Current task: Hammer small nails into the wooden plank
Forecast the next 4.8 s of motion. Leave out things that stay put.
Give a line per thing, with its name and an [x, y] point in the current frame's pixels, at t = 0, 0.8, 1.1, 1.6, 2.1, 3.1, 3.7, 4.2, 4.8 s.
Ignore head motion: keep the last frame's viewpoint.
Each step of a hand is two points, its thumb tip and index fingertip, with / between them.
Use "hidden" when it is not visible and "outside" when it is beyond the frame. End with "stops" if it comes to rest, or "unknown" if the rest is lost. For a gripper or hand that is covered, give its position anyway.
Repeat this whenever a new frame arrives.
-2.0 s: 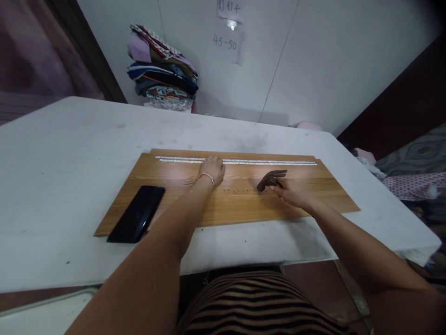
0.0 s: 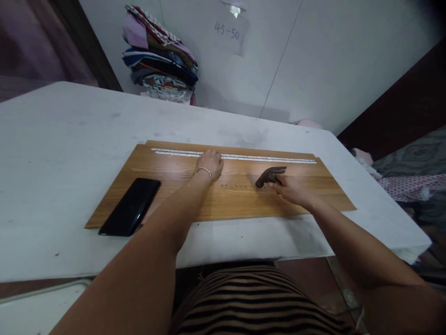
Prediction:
claw hammer with black grip: [276, 180] [275, 182] [276, 180] [276, 180] [276, 180] [279, 180] [263, 187] [242, 164] [245, 178]
left hand: [222, 159]/[220, 162] [222, 159]/[220, 161] [222, 159]/[220, 162] [222, 159]/[220, 161] [222, 159]/[220, 161] [222, 159]/[221, 162] [264, 155]/[262, 164] [254, 166]/[248, 174] [255, 180]/[248, 179]
right hand: [268, 184]/[269, 187] [267, 185]/[266, 186] [269, 184]/[267, 185] [268, 184]/[266, 185] [269, 184]/[267, 185] [270, 183]/[272, 187] [267, 170]/[266, 163] unknown

